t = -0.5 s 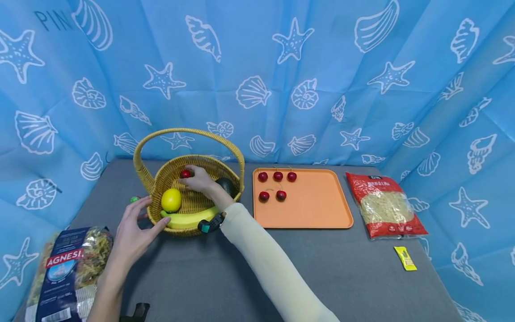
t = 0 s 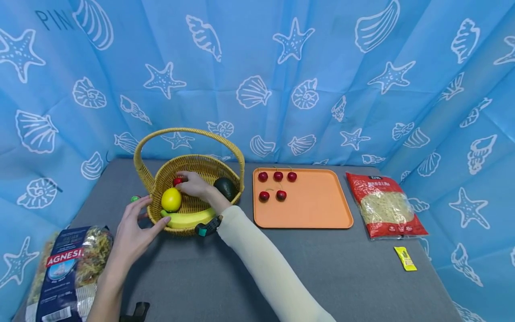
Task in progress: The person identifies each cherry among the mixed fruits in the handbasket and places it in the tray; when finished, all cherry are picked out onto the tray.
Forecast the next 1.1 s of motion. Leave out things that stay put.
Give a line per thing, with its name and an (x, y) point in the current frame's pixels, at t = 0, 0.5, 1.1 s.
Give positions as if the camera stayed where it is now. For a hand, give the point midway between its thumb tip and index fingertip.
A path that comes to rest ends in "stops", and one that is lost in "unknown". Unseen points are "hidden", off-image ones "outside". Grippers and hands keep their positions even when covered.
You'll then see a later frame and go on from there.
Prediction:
red cherry: (178, 182) (181, 175) (232, 193)
right hand: (180, 180) (181, 176) (231, 196)

